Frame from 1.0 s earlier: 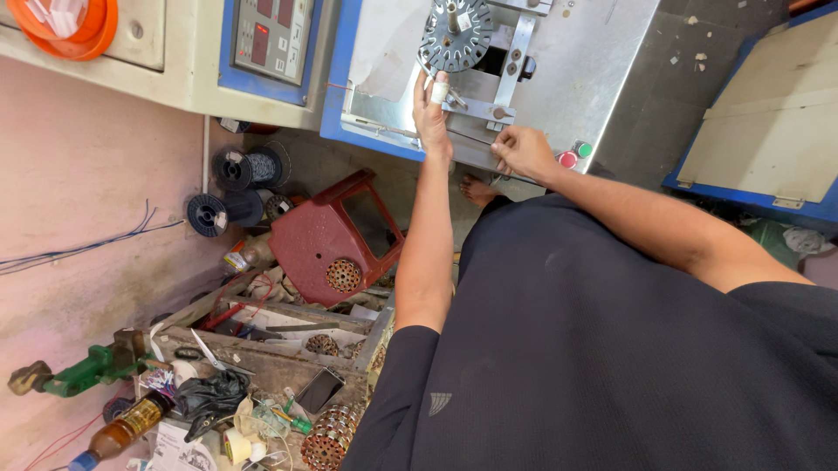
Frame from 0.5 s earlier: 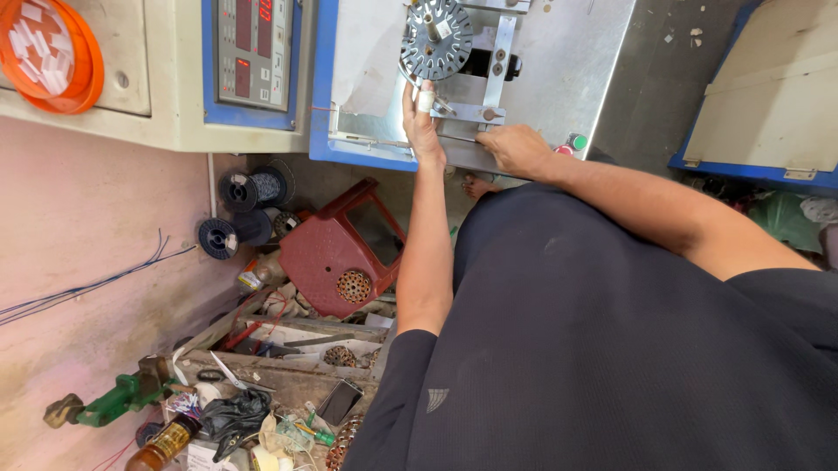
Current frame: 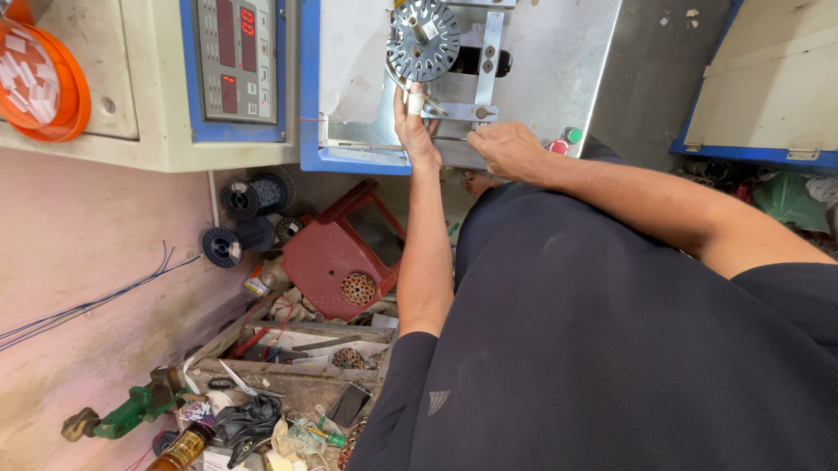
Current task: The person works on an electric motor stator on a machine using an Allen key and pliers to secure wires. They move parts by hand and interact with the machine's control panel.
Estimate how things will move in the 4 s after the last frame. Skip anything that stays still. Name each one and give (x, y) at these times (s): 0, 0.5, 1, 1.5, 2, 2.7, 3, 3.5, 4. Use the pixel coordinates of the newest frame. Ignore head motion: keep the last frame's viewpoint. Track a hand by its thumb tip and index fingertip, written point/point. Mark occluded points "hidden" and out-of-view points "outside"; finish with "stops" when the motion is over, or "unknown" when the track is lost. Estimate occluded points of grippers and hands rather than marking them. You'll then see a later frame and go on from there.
metal Allen key: (453, 139) (442, 138) (439, 139) (435, 137) (439, 137) (451, 138) (453, 133) (448, 151) (522, 104)
left hand: (414, 85)/(405, 74) (412, 84)/(406, 69) (414, 82)/(406, 69) (413, 83)/(406, 65) (420, 87)/(402, 75) (420, 86)/(403, 75) (409, 86)/(407, 77) (434, 139)/(414, 129) (486, 121)/(480, 123)
right hand: (488, 151)/(479, 144) (473, 169)/(463, 151) (457, 161)/(457, 152) (457, 167)/(453, 153) (449, 146)/(466, 140) (465, 144)/(472, 103) (467, 135)/(480, 86) (472, 160)/(466, 152) (540, 77)/(529, 67)

